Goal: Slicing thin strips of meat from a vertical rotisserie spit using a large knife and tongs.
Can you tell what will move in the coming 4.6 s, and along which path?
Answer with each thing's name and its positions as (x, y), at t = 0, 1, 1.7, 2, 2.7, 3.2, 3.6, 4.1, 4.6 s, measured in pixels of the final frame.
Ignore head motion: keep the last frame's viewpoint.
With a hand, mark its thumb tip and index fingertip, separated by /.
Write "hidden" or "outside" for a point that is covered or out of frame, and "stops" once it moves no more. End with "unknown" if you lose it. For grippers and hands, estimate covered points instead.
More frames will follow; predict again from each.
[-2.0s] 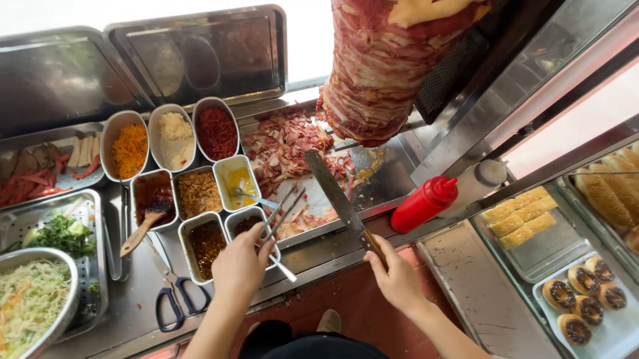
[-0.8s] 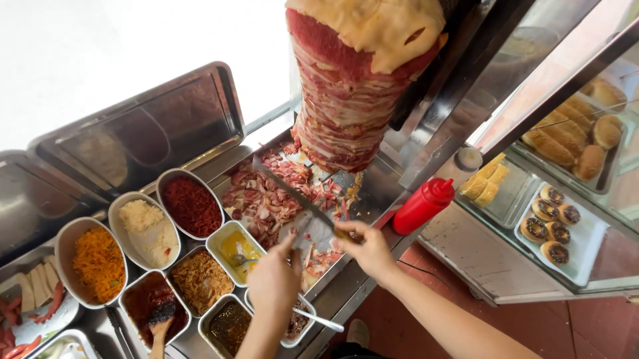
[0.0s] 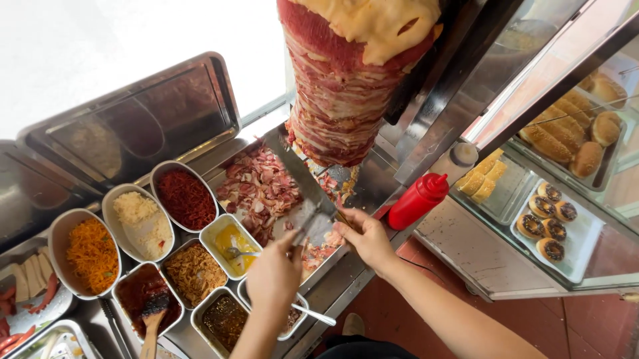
large carving knife: (313, 189) (381, 74) (342, 55) (356, 91) (328, 50) (326, 56) (327, 57) (329, 70) (320, 66)
metal tongs: (305, 225) (303, 135) (299, 127) (299, 124) (298, 127) (298, 128) (299, 127) (302, 130) (302, 136)
left hand: (298, 247)/(296, 231) (308, 160)/(298, 145) (304, 158)/(294, 140) (303, 157)/(293, 141) (304, 161)/(289, 143) (305, 164)/(288, 143) (307, 164)/(289, 144) (309, 167)/(290, 147) (309, 171)/(291, 149)
right hand: (337, 227)/(334, 213) (418, 139)/(419, 110) (374, 124)/(378, 99) (381, 153)/(384, 130) (354, 101)/(354, 76) (352, 111)/(351, 84) (359, 112)/(359, 88) (365, 126)/(366, 103) (359, 123)/(356, 100)

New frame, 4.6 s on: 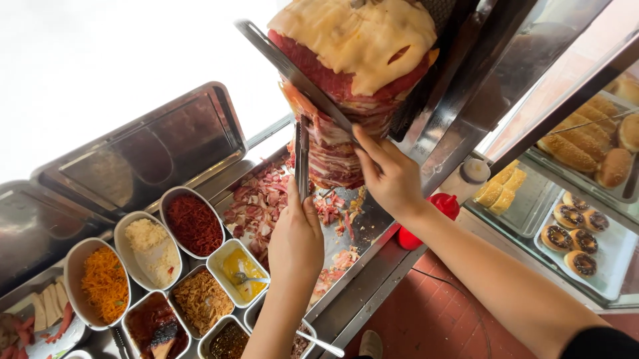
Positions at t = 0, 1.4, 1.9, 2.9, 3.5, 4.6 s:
large carving knife: (316, 95) (333, 130) (335, 133) (337, 141) (313, 111) (339, 172)
metal tongs: (302, 165) (303, 185) (301, 192) (305, 204) stops
left hand: (310, 201)/(291, 178) (310, 213)/(293, 187) (307, 217)/(295, 198) (307, 225)/(301, 213) (302, 222)/(303, 210) (299, 219)/(300, 209)
right hand: (361, 150)/(356, 128) (366, 176)/(362, 153) (368, 178)/(366, 157) (368, 187)/(365, 166) (348, 164)/(345, 141) (365, 217)/(362, 195)

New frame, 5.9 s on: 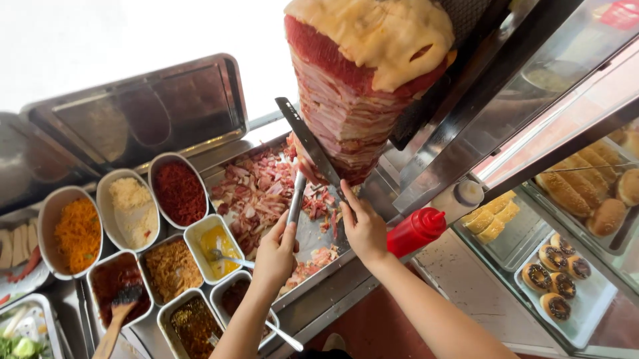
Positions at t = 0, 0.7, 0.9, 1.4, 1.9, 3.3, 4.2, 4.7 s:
large carving knife: (318, 156) (338, 203) (328, 185) (341, 219) (339, 216) (360, 147) (366, 93) (360, 99)
metal tongs: (296, 205) (297, 207) (294, 207) (282, 228) (287, 236) (316, 194) (313, 187) (309, 181)
left hand: (291, 225)/(293, 212) (290, 228)/(294, 214) (287, 229)/(290, 217) (278, 250)/(279, 232) (290, 267)/(269, 248) (323, 217)/(312, 203) (318, 210)/(306, 194) (310, 208)/(306, 191)
right hand: (343, 204)/(343, 182) (355, 249)/(356, 225) (346, 231)/(347, 209) (363, 268)/(365, 242) (368, 252)/(371, 240) (406, 218)/(410, 189) (398, 166)/(403, 144) (394, 171)/(404, 151)

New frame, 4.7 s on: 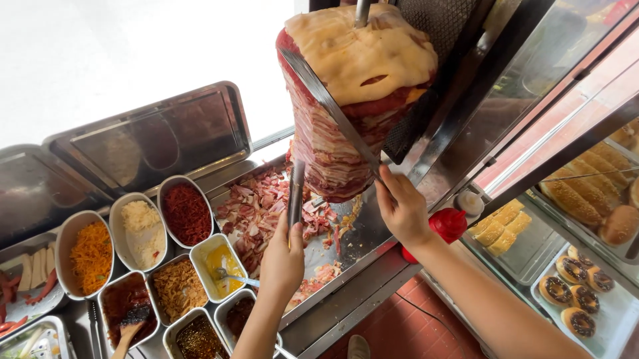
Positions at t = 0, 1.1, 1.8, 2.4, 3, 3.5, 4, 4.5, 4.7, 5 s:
large carving knife: (337, 118) (343, 145) (290, 97) (309, 121) (330, 149) (331, 168) (338, 177) (331, 183) (322, 158) (335, 191)
metal tongs: (296, 199) (295, 171) (291, 178) (293, 183) (294, 197) (297, 207) (289, 202) (293, 212) stops
left hand: (297, 226)/(295, 209) (299, 208)/(282, 181) (296, 213)/(285, 186) (302, 211)/(289, 185) (299, 214)/(285, 192) (301, 223)/(288, 204) (296, 226)/(283, 215) (289, 230)/(293, 223) stops
right hand: (378, 184)/(382, 165) (380, 200)/(380, 181) (344, 165)/(336, 143) (347, 185)/(344, 165) (363, 203)/(360, 181) (364, 226)/(364, 200) (362, 230)/(361, 209) (355, 235)/(354, 214) (348, 207)/(348, 187) (362, 240)/(361, 217)

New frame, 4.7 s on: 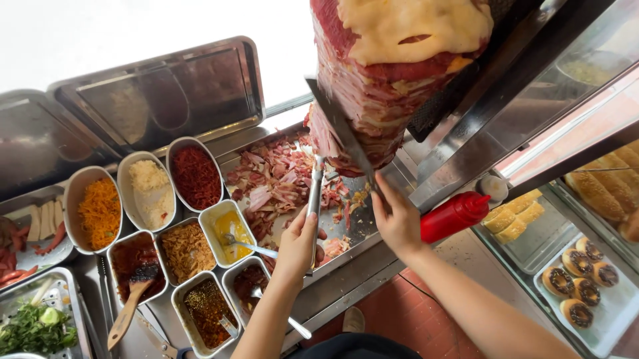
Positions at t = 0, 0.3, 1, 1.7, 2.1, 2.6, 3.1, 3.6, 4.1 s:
large carving knife: (347, 140) (357, 175) (338, 146) (343, 172) (330, 154) (327, 147) (327, 160) (329, 180) (394, 113)
metal tongs: (315, 194) (313, 198) (313, 204) (309, 205) (310, 195) (307, 188) (309, 192) (297, 208) (345, 198)
left hand: (310, 214)/(310, 204) (309, 214)/(309, 202) (308, 214)/(308, 203) (305, 214)/(305, 201) (304, 215)/(306, 202) (303, 210)/(304, 198) (305, 214)/(306, 202) (298, 238)/(285, 218) (349, 226)/(346, 205)
right hand: (369, 193)/(372, 172) (380, 228)/(381, 204) (361, 197)/(362, 175) (363, 225)/(364, 202) (352, 205)/(352, 182) (349, 202)/(348, 176) (347, 211)/(346, 185) (356, 234)/(356, 208) (404, 205)/(433, 171)

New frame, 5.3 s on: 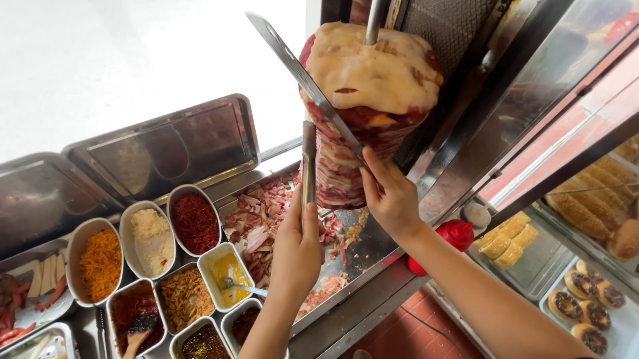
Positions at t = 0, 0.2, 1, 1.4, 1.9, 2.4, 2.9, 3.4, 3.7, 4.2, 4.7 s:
large carving knife: (323, 102) (350, 153) (308, 100) (324, 119) (335, 132) (332, 133) (330, 141) (330, 149) (338, 181) (337, 185) (336, 212)
metal tongs: (309, 172) (304, 167) (308, 170) (308, 178) (309, 195) (308, 200) (307, 201) (303, 204) (306, 199) (298, 217) (308, 227)
left hand: (311, 206)/(307, 176) (310, 200)/(300, 175) (313, 205)/(301, 178) (311, 207)/(298, 181) (315, 215)/(300, 186) (314, 221)/(299, 195) (313, 221)/(299, 194) (309, 228)/(292, 206) (310, 229)/(295, 210) (305, 238)/(290, 223) (303, 243)/(309, 241)
right hand: (367, 170)/(366, 149) (385, 208)/(384, 189) (357, 170)/(349, 145) (370, 184)/(363, 161) (378, 193)/(373, 170) (375, 190)/(369, 167) (373, 199)/(364, 174) (370, 206)/(365, 179) (367, 240)/(367, 214) (364, 238)/(361, 216) (362, 248)/(357, 226)

